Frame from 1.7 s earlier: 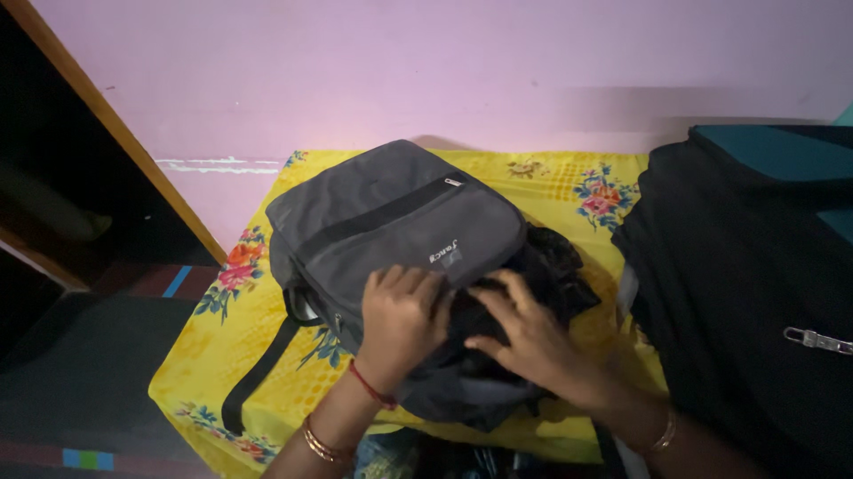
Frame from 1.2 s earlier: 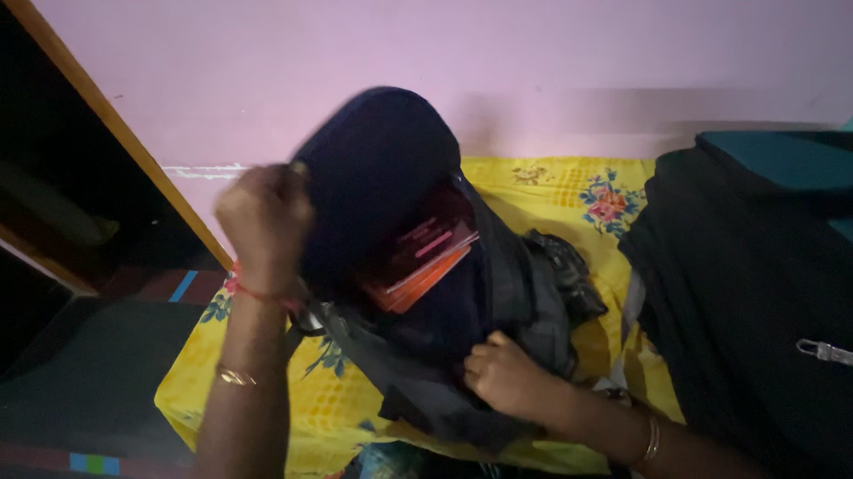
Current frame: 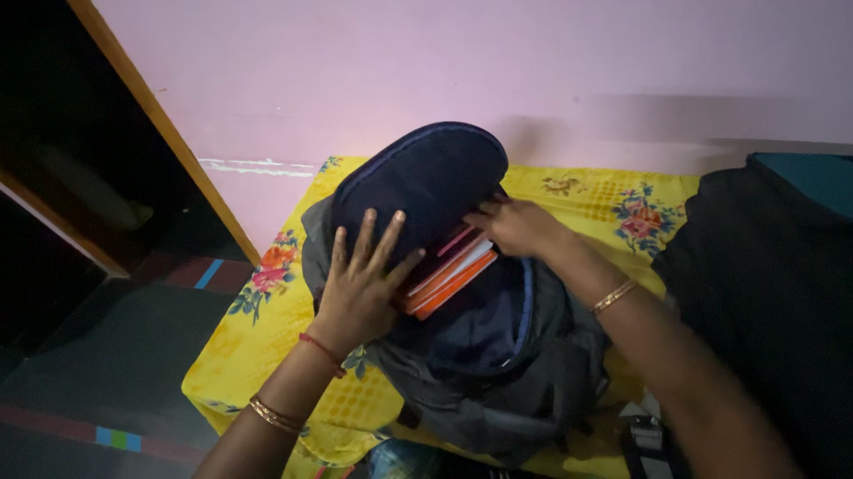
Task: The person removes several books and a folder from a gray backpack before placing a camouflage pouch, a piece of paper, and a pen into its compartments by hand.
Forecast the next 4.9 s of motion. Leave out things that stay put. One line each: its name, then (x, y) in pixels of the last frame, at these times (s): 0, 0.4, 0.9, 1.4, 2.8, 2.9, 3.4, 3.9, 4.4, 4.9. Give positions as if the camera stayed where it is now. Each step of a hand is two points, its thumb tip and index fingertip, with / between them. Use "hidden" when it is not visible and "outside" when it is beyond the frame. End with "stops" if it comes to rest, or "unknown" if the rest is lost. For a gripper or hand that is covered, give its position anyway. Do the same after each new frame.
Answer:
gray backpack: (450, 306) (451, 308) (447, 309) (446, 286) (462, 299) (463, 297) (453, 303) stops
stack of pink and maroon books: (446, 249) (446, 255) (439, 266) (508, 316) outside outside outside outside outside outside
stack of orange notebooks: (453, 283) (453, 283) (453, 283) (453, 283) (453, 283) (453, 283) (453, 283) (453, 283) (459, 267) (454, 259)
left hand: (395, 297)/(420, 252) (412, 320)/(416, 272) (424, 323)/(421, 261) (445, 343)/(461, 313) (406, 258)/(418, 196) (409, 264)/(418, 195) (417, 274)/(416, 272) (411, 283)/(414, 272) (413, 306)/(422, 274) (422, 280)/(431, 253)
right hand: (493, 235)/(468, 216) (487, 233)/(467, 215) (464, 251)/(448, 233) (529, 315)/(507, 286) outside outside outside outside (484, 297)/(466, 255) (466, 283)/(455, 248)

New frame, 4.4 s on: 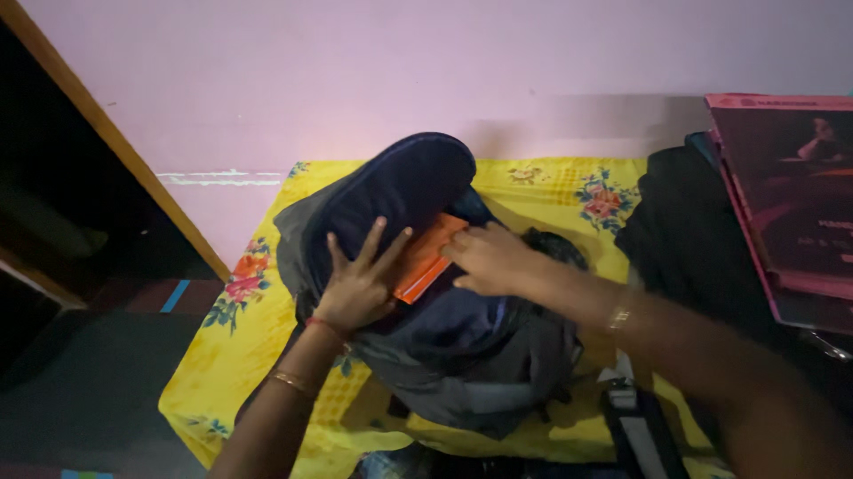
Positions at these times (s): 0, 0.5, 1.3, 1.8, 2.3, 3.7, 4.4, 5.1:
gray backpack: (426, 295) (427, 294) (417, 269) (399, 270) (399, 270) (409, 271) (413, 273) (402, 277)
stack of orange notebooks: (429, 258) (426, 255) (462, 295) (642, 388) (841, 246) (728, 151) stops
left hand: (390, 304)/(397, 273) (397, 279)/(404, 252) (394, 315)/(385, 282) (503, 393)/(517, 362) (754, 353)/(792, 223) (403, 271)/(399, 258) (330, 228)/(322, 213) (379, 308)/(368, 302)
right hand: (457, 290)/(438, 251) (440, 279)/(427, 246) (512, 309)/(476, 288) (726, 421)/(704, 375) outside (550, 378)/(533, 347) (462, 272)/(456, 271) (504, 250)/(501, 244)

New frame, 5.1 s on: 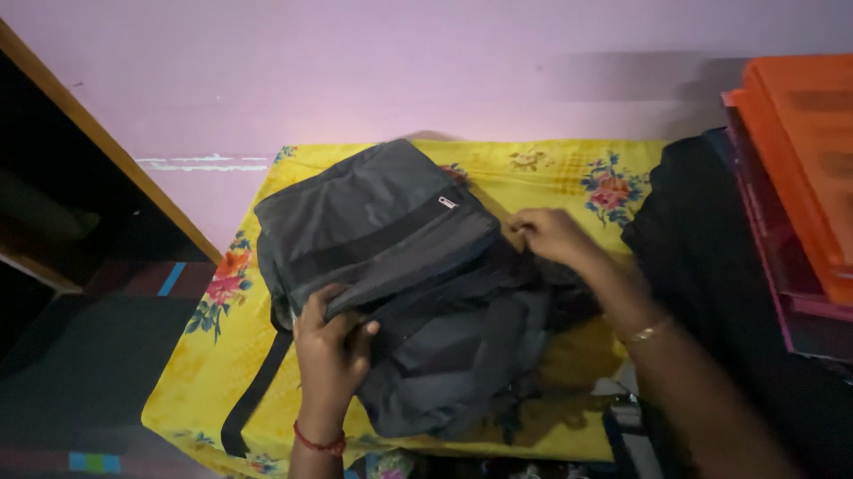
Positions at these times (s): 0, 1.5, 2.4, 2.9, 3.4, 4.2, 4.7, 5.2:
gray backpack: (400, 282) (406, 287) (403, 288) (401, 294) (408, 292) (409, 297) (417, 298) (408, 305)
left hand: (375, 326)/(362, 320) (323, 336)/(318, 331) (407, 388)/(400, 395) (410, 394)/(403, 384) (417, 387)/(404, 330) (401, 352)/(408, 295) (329, 281)/(325, 244) (297, 203)/(281, 193)
right hand: (511, 246)/(508, 239) (451, 279)/(449, 263) (436, 311)/(433, 285) (410, 395)/(408, 362) (436, 376)/(450, 378) (539, 235)/(543, 238) (514, 207)/(514, 206) (414, 329)/(402, 301)

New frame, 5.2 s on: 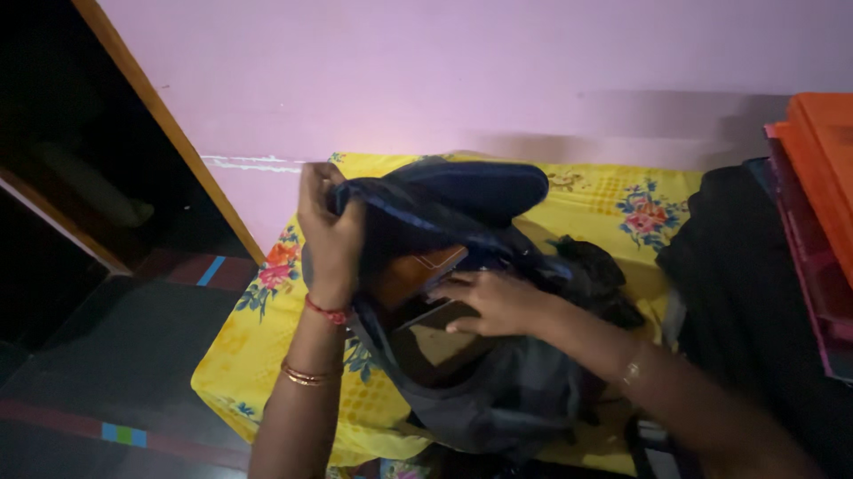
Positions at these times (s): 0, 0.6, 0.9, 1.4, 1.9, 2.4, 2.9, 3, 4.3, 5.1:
gray backpack: (446, 295) (444, 287) (445, 285) (444, 288) (448, 289) (448, 276) (449, 280) (448, 279) (439, 286) (447, 291)
stack of orange and navy textbooks: (416, 279) (416, 288) (416, 289) (410, 293) (425, 290) (469, 365) (485, 380) (487, 379) outside (839, 151)
left hand: (356, 193)/(344, 182) (348, 208)/(332, 198) (353, 210)/(335, 201) (356, 214)/(340, 202) (352, 206)/(334, 193) (383, 264)/(370, 244) (384, 268)/(373, 247) (384, 273)/(374, 251) (369, 261)/(358, 235) (383, 269)/(374, 244)
right hand: (448, 322)/(438, 295) (426, 291)/(436, 271) (440, 319)/(435, 275) (429, 300)/(412, 278) (452, 299)/(451, 292) (548, 468)/(532, 448) outside/(500, 441) (524, 466)/(508, 427) outside (478, 353)/(466, 327)

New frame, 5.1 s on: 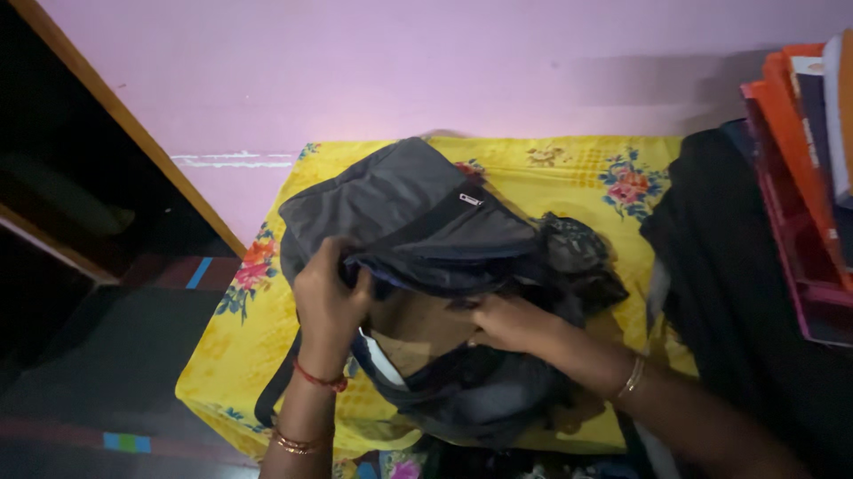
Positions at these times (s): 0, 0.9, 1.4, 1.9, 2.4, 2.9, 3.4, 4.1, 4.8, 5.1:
gray backpack: (429, 282) (425, 280) (418, 268) (422, 278) (437, 280) (429, 278) (421, 285) (428, 282) (417, 279) (420, 275)
brown writing board: (420, 330) (437, 336) (458, 344) (496, 335) outside (755, 69) stops
left hand: (362, 264)/(351, 240) (370, 323)/(361, 283) (360, 248)/(370, 207) (349, 207)/(349, 163) (358, 218)/(365, 177) (388, 289)/(365, 228) (390, 290)/(386, 250) (417, 293)/(407, 257) (418, 292)/(398, 253) (421, 292)/(400, 251)
right hand: (468, 341)/(454, 316) (468, 260)/(460, 245) (515, 385)/(502, 364) (608, 320)/(585, 307) outside outside (566, 337)/(560, 314) (459, 226)/(461, 202) (489, 211)/(487, 207) (473, 230)/(467, 219)

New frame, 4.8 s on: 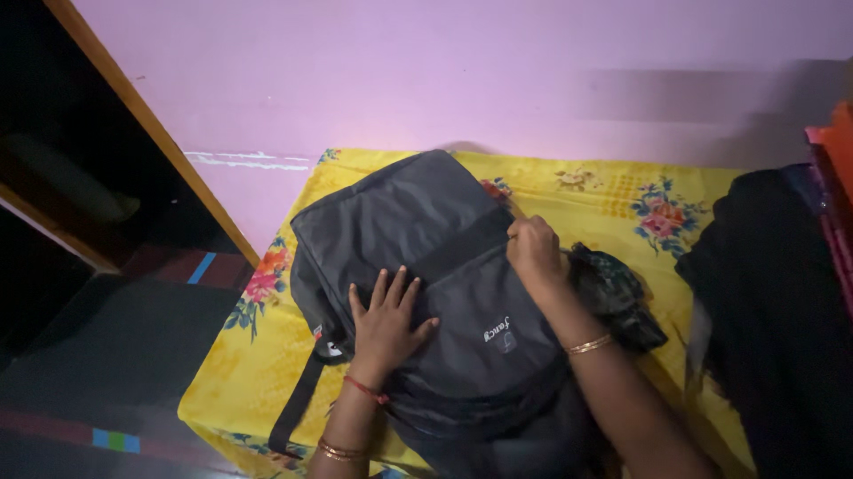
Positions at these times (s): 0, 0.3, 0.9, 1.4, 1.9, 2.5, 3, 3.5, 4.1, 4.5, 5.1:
gray backpack: (433, 306) (437, 303) (432, 306) (435, 307) (444, 311) (441, 314) (441, 310) (442, 301) (446, 304) (446, 309) (448, 316)
folded white paper: hidden hidden hidden hidden hidden hidden (433, 245) (434, 254) (434, 266) (434, 274) (586, 211)
left hand: (435, 322)/(415, 278) (438, 322)/(417, 276) (474, 275)/(455, 260) (501, 246)/(486, 250) (354, 314)/(342, 312) (405, 303)/(393, 284) (368, 257)/(362, 260) (382, 262)/(374, 261) (380, 262)/(374, 261) (374, 262)/(367, 260) (372, 266)/(364, 266)
right hand: (513, 236)/(511, 230) (495, 255)/(489, 243) (497, 220)/(490, 219) (510, 229)/(522, 228) (512, 227)/(526, 222) (459, 291)/(470, 283) (446, 299)/(441, 252) (412, 230)/(414, 187) (400, 257)/(392, 218) (433, 300)/(420, 258) (574, 245)/(555, 181)

